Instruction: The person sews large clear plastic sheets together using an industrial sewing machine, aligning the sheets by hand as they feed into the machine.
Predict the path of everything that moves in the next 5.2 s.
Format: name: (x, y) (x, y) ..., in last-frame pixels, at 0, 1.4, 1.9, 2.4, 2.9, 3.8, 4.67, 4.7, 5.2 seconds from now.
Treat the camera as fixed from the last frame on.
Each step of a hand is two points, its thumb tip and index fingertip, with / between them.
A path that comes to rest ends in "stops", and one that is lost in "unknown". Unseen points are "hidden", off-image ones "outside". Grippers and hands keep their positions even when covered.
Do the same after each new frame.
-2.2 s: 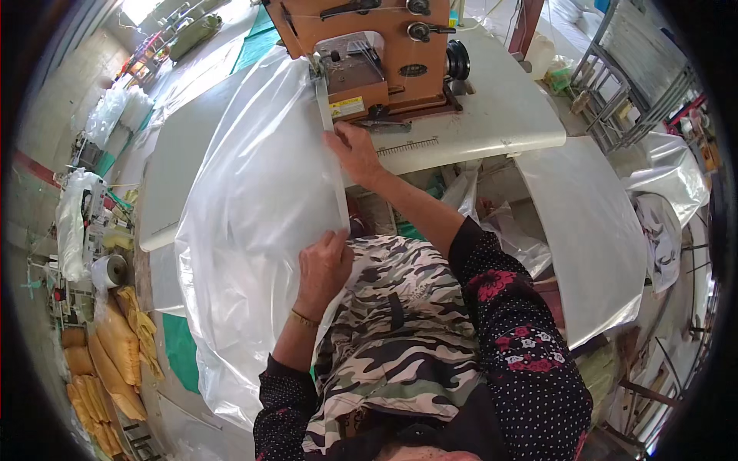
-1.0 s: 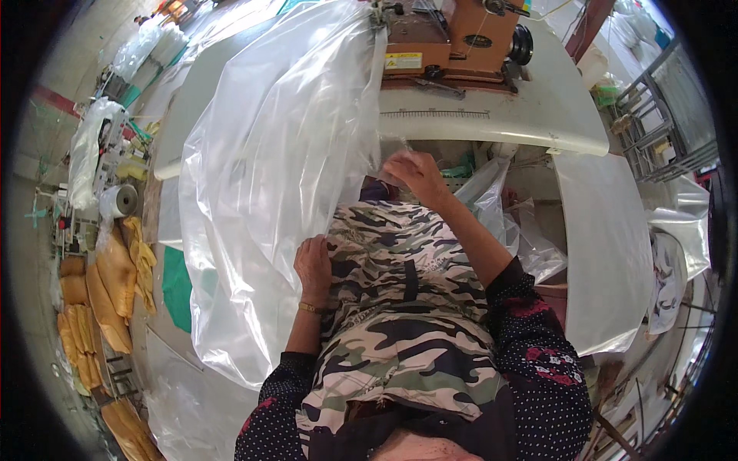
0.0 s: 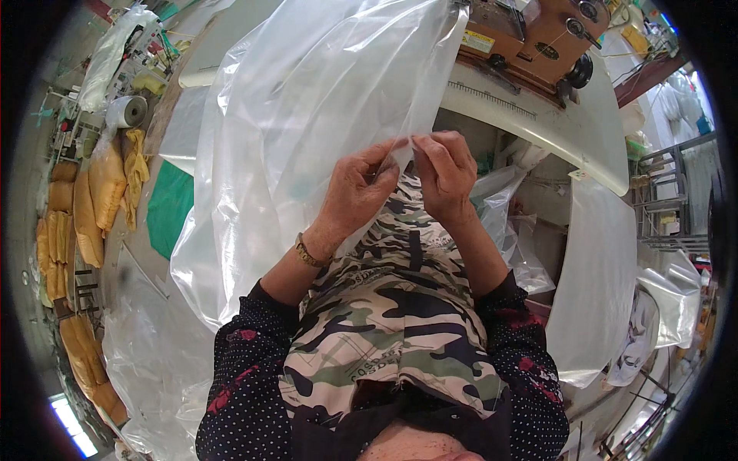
large clear plastic sheet: (306, 138) (276, 65) (284, 124) (290, 129) (289, 138) (307, 97) (325, 66) stops
left hand: (394, 171)/(401, 147) (389, 109)/(381, 108) (379, 141)/(375, 141) (387, 146)/(379, 152) (380, 143)/(384, 118) (399, 142)/(411, 127) (427, 86)/(430, 82) (428, 80)/(430, 78) (432, 75)/(434, 62)
right hand: (417, 153)/(416, 140) (345, 125)/(339, 109) (414, 114)/(419, 102) (406, 138)/(396, 132) (400, 135)/(392, 128) (423, 84)/(430, 67) (448, 56)/(446, 45) (448, 55)/(447, 43) (456, 48)/(454, 25)

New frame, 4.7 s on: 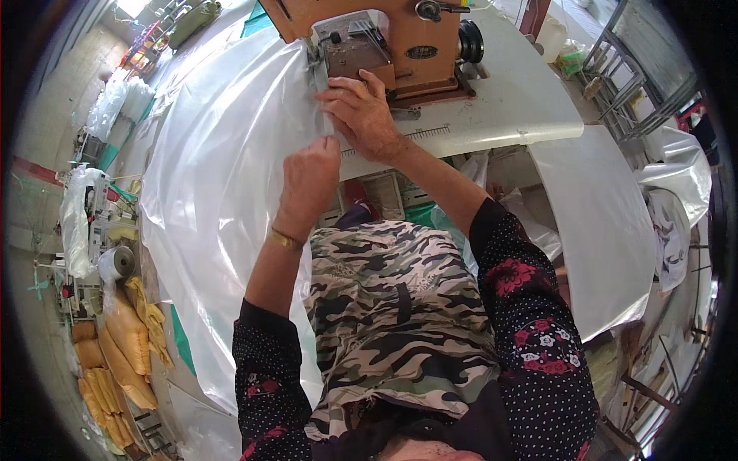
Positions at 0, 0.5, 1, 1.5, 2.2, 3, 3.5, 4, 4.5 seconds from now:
left hand: (330, 157)/(331, 154) (330, 150)/(326, 136) (336, 130)/(335, 127) (325, 105)/(323, 103) (325, 93)/(320, 95) (231, 125)/(208, 123) (243, 140)/(229, 151) (246, 132)/(231, 144) (238, 168)/(223, 180)
right hand: (335, 120)/(326, 111) (339, 106)/(322, 88) (342, 103)/(325, 84) (340, 100)/(328, 84) (335, 100)/(327, 82) (340, 95)/(330, 81) outside outside outside

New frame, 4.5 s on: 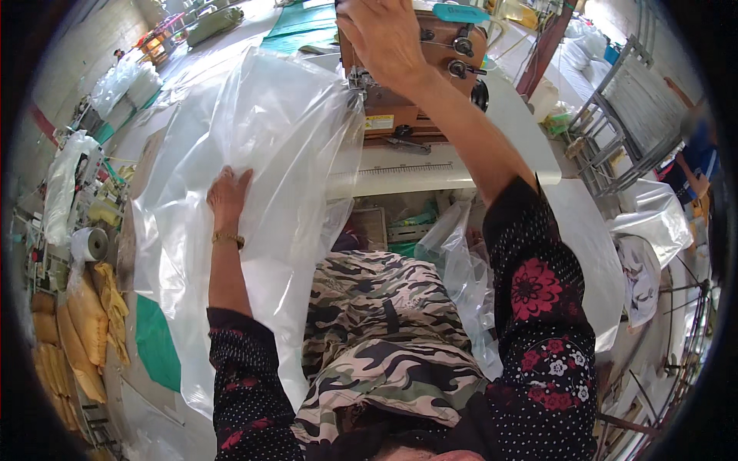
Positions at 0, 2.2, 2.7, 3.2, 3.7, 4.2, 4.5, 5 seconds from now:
large clear plastic sheet: (242, 213) (153, 180) (122, 221) (143, 230) (219, 276) (245, 258) (249, 264) (248, 256)
right hand: (348, 24)/(346, 11) (194, 183)/(193, 113) (223, 153)/(226, 119) (275, 264)/(276, 264) (312, 378)/(303, 383) (346, 203)/(365, 186) (305, 302)/(295, 306) (296, 286)/(293, 280)

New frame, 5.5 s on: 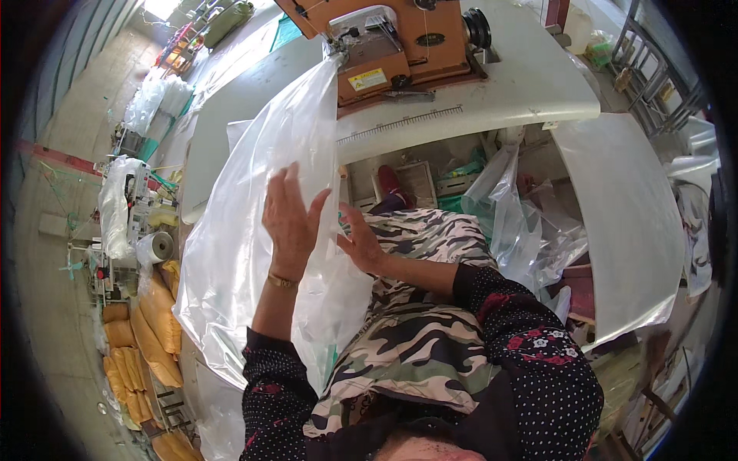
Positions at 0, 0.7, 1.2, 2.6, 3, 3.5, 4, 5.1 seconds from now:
large clear plastic sheet: (265, 230) (266, 226) (197, 214) (275, 243) (275, 241) (284, 232) (281, 217) (223, 220)
left hand: (332, 196)/(306, 166) (249, 186)/(240, 196) (298, 211)/(297, 211) (296, 198)/(297, 199) (336, 200)/(327, 198) (299, 181)/(300, 181) (330, 186)/(329, 196) (297, 223)/(303, 209)
right hand: (333, 238)/(339, 205) (313, 252)/(312, 212) (303, 225)/(296, 205) (352, 195)/(349, 198) (363, 175)/(361, 162) (354, 203)/(367, 193) (329, 228)/(339, 223) (302, 202)/(294, 192)

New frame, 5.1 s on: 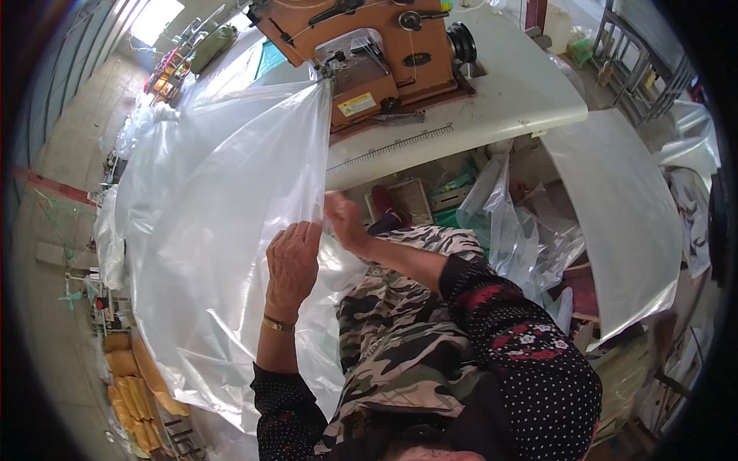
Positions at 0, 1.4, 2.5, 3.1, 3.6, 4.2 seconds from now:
large clear plastic sheet: (231, 236) (290, 226) stops
metal tweezers: (378, 60) (378, 60) (378, 60) (401, 42) (373, 84) (365, 79)
left hand: (309, 241)/(315, 226) (281, 88)/(280, 85) (362, 91)/(354, 82) (353, 87)/(355, 73) (345, 89)/(352, 76) (346, 87)/(351, 74)
right hand: (310, 219)/(301, 208) (367, 157)/(378, 162) (364, 157)/(376, 155) (405, 62)/(421, 66) (392, 103)/(403, 122) (366, 96)/(358, 98)

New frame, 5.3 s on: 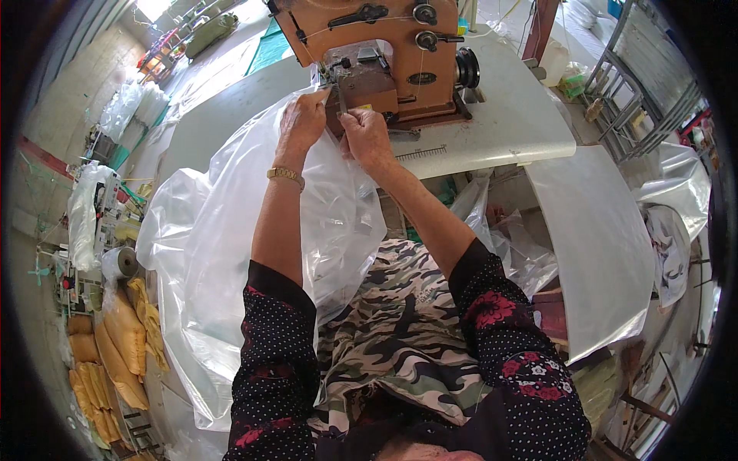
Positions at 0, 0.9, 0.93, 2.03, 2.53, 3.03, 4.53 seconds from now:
right hand: (342, 114)/(340, 130) (343, 114)/(342, 116) (342, 114)/(342, 117) (343, 109)/(338, 122) (342, 107)/(339, 120) (342, 109)/(334, 117) (344, 117)/(351, 117)

